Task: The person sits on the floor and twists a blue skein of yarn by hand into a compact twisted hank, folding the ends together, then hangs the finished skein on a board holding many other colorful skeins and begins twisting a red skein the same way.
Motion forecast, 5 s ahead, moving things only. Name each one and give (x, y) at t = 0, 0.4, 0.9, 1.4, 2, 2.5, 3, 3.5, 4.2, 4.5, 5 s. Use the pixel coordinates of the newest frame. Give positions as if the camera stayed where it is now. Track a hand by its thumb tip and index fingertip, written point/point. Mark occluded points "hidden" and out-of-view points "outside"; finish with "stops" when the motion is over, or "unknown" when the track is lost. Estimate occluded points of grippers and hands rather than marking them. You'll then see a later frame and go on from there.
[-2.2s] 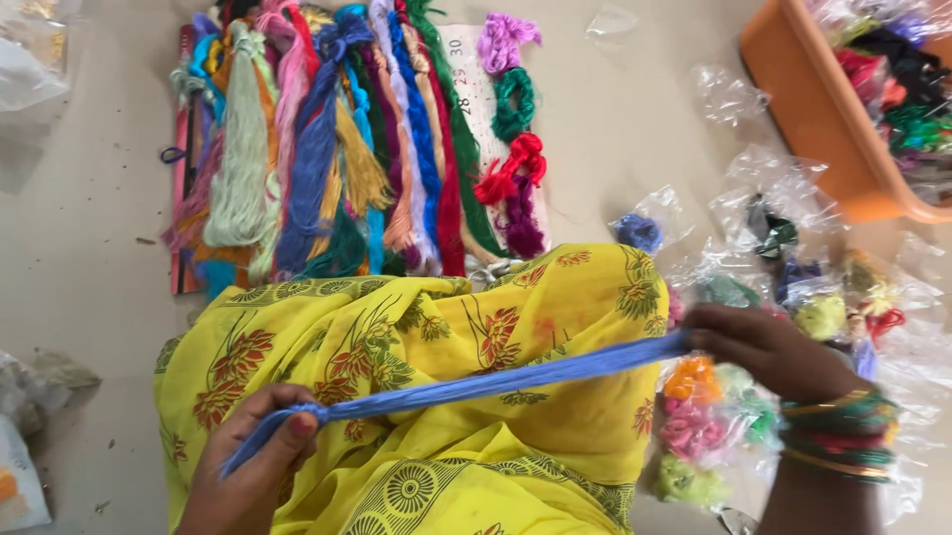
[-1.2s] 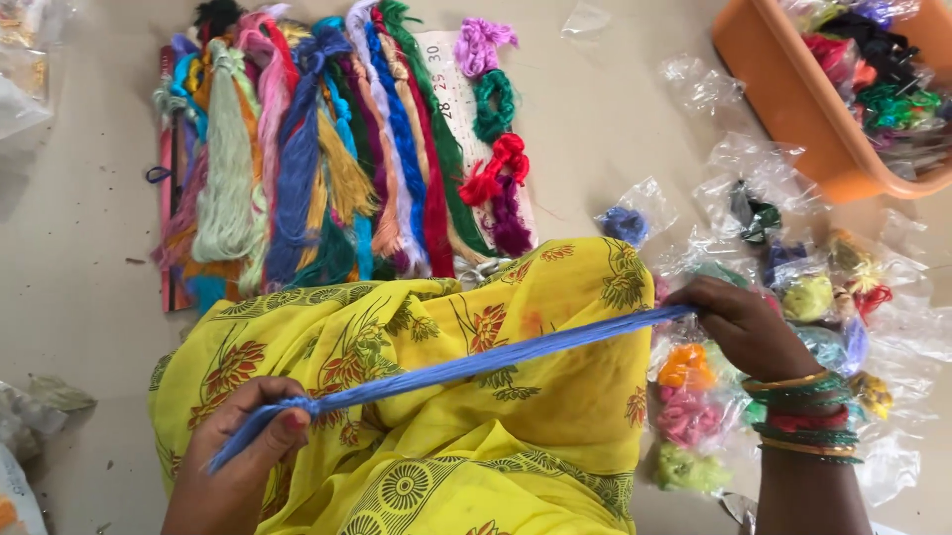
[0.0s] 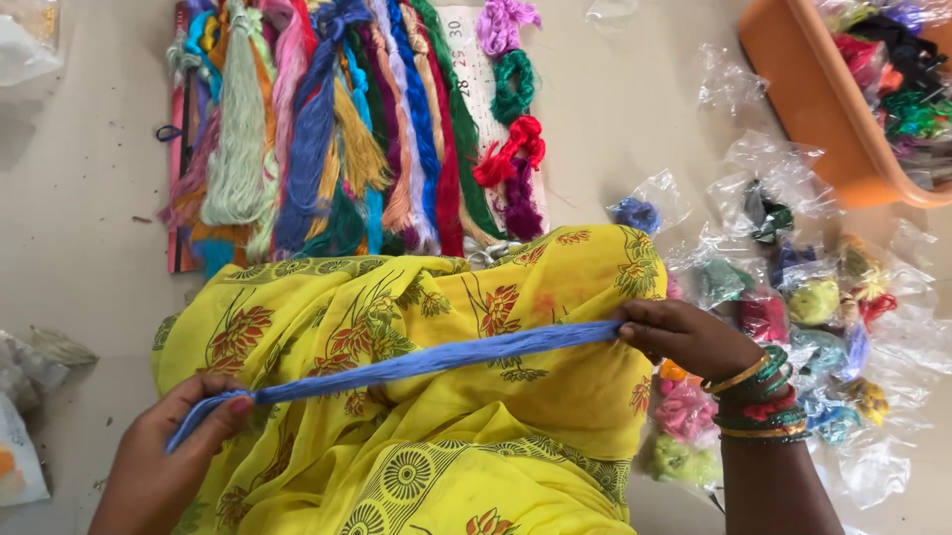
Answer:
light periwinkle blue thread skein: (424, 361) (444, 357) (386, 396) (399, 399) (397, 400) (398, 395) stops
left hand: (239, 401)/(235, 394) (353, 373)/(304, 308) (544, 326)/(549, 351) (532, 365)/(540, 361) (485, 347)/(501, 365) (492, 367)/(505, 382) (497, 373)/(506, 393) (496, 378)/(504, 403) (498, 378)/(512, 396) (492, 373)/(501, 376) (508, 370)/(497, 343)
right hand: (621, 331)/(620, 339) (609, 342)/(609, 336) (629, 359)/(603, 334) (552, 362)/(548, 350) (539, 345)/(518, 333) (521, 393)/(516, 368) (520, 391)/(522, 377) (514, 395)/(507, 367) (518, 406)/(519, 387) (519, 400)/(519, 386) (529, 384)/(530, 359)

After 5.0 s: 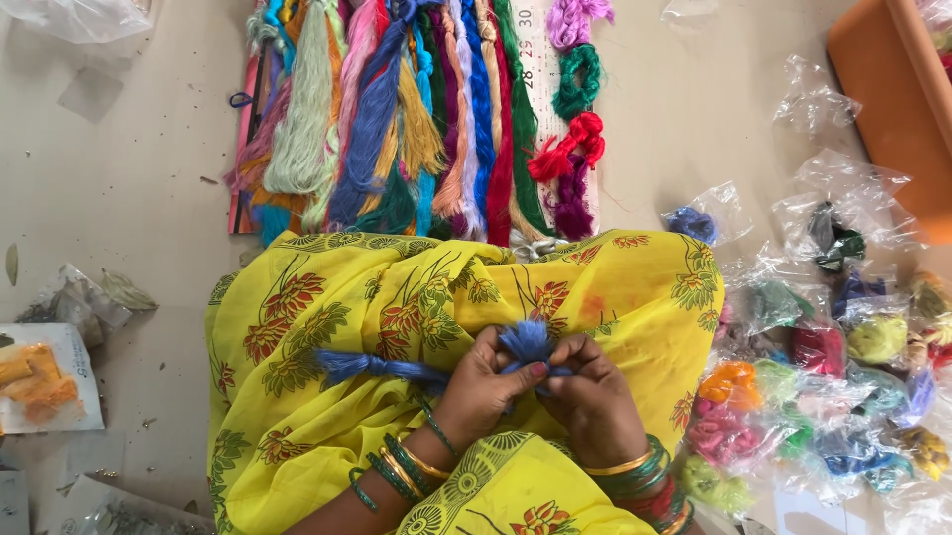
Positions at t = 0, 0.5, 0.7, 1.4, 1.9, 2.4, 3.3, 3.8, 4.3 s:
light periwinkle blue thread skein: (431, 374) (427, 377) (427, 376) (425, 378) (430, 377) (422, 374) (423, 377) (424, 376) (510, 377)
left hand: (539, 366)/(530, 337) (532, 362)/(511, 339) (523, 373)/(497, 339) (522, 376)/(514, 345) (511, 384)/(525, 360) (517, 368)/(520, 366) (517, 355)/(530, 356) (518, 361)/(522, 363) (517, 379)/(510, 375)
right hand: (559, 383)/(563, 357) (545, 374)/(538, 342) (537, 392)/(512, 354) (535, 388)/(526, 349) (537, 375)/(533, 356) (542, 376)/(530, 355) (553, 382)/(547, 358) (560, 370)/(563, 369) (598, 406)/(590, 408)

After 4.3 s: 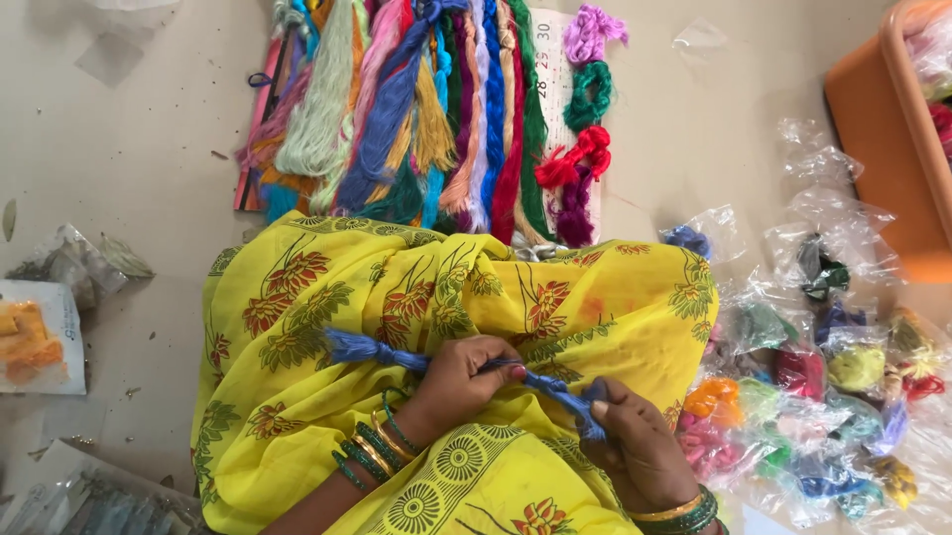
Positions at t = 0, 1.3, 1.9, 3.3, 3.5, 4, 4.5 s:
light periwinkle blue thread skein: (513, 372) (544, 362) (555, 342) (556, 371) (548, 333) (534, 365) (533, 371)
left hand: (520, 373)/(513, 370) (491, 362)/(468, 343) (522, 351)/(495, 322) (560, 392)/(558, 379) (565, 419)/(558, 409) (556, 405)/(552, 411) (548, 408)/(545, 413)
right hand: (598, 405)/(590, 406) (687, 399)/(683, 373) (620, 375)/(603, 346) (566, 402)/(553, 372) (555, 372)/(536, 344) (572, 391)/(534, 353) (558, 406)/(538, 358)

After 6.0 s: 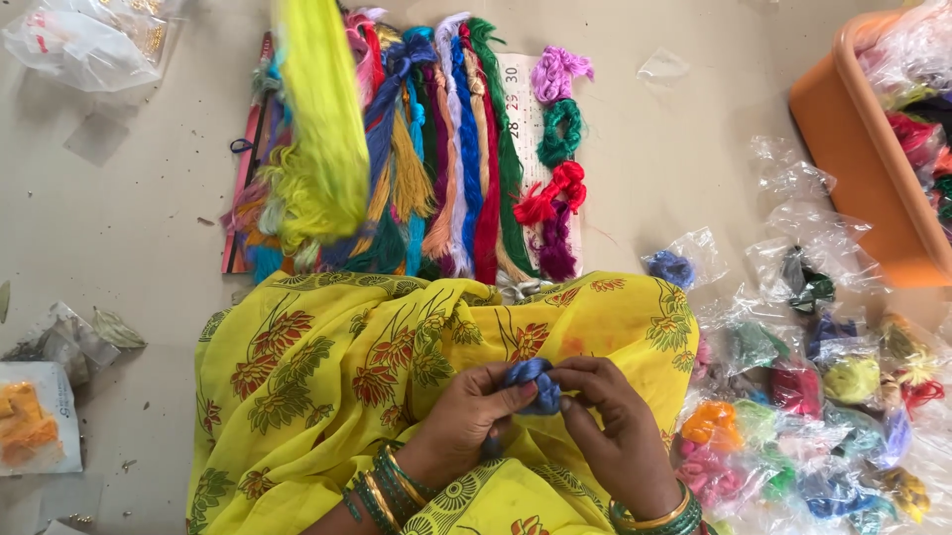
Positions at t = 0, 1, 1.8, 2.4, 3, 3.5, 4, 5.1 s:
light periwinkle blue thread skein: (533, 385) (548, 382) (562, 431) (555, 311) (589, 239) (576, 144) (547, 84) (533, 90)
left hand: (526, 386)/(541, 384) (506, 406)/(503, 384) (543, 442)/(535, 429) (535, 363)/(533, 331) (572, 407)/(605, 370) (354, 230)/(355, 213) (307, 283)/(281, 269) (299, 280)/(275, 271)
right hand: (563, 408)/(552, 384) (623, 385)/(613, 374) (566, 444)/(565, 420) (581, 324)/(546, 298) (590, 224)/(578, 217) (574, 138)/(564, 128) (550, 71)/(547, 56) (405, 204)/(393, 194)

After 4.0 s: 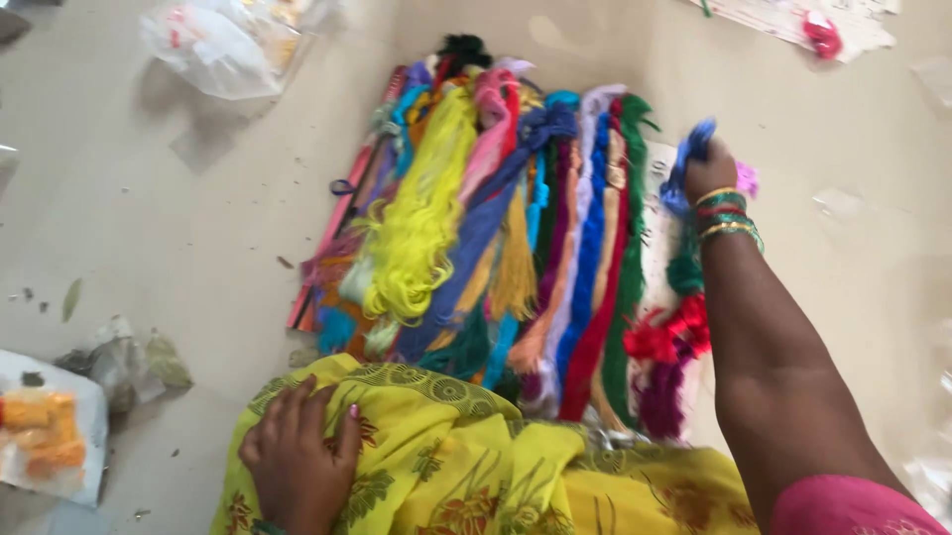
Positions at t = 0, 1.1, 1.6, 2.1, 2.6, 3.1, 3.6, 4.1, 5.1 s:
light periwinkle blue thread skein: (686, 163) (672, 195) stops
royal blue thread skein: (589, 245) (589, 245) (589, 245) (589, 245) (589, 245) (594, 235) (595, 237) (612, 242) (615, 515)
left hand: (349, 413)/(325, 388) (340, 410)/(318, 391) (343, 405)/(319, 387) (346, 404)/(322, 383) (348, 402)/(324, 380) (347, 402)/(327, 380) (349, 402)/(328, 382) (345, 403)/(323, 383) (362, 432)/(319, 394)
right hand: (696, 154)/(697, 135) (480, 317)/(469, 304) (624, 270)/(624, 256) (637, 264)/(649, 240) (607, 251)/(603, 234) (587, 262)/(605, 258) (583, 266)/(605, 255) (624, 245)/(617, 241) (675, 524)/(643, 504)

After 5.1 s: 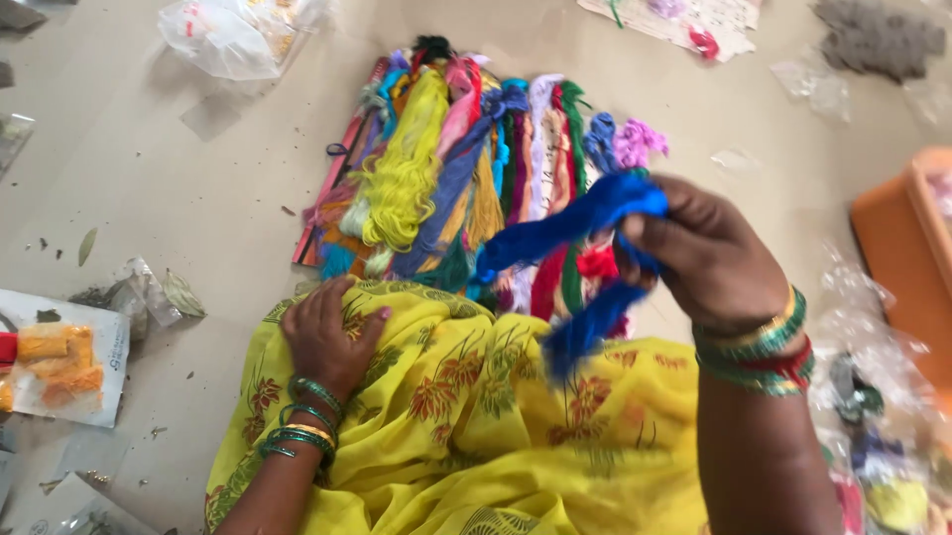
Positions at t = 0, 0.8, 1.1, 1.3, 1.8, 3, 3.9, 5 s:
royal blue thread skein: (602, 213) (624, 459) (656, 480) (595, 458) (632, 484) (593, 499) (590, 453) (575, 476)
left hand: (385, 310)/(348, 279) (486, 438)/(480, 419) (515, 493)/(503, 454) (482, 495)/(472, 454) (512, 506)/(512, 468) (548, 531)/(559, 506) (498, 488)/(499, 451) (434, 486)/(452, 458)
right hand: (636, 223)/(617, 213) (808, 482)/(784, 432) (509, 506)/(499, 414) (607, 460)/(583, 438) (827, 511)/(826, 490) (589, 497)/(560, 463) (607, 441)/(598, 400) (714, 498)/(707, 480)

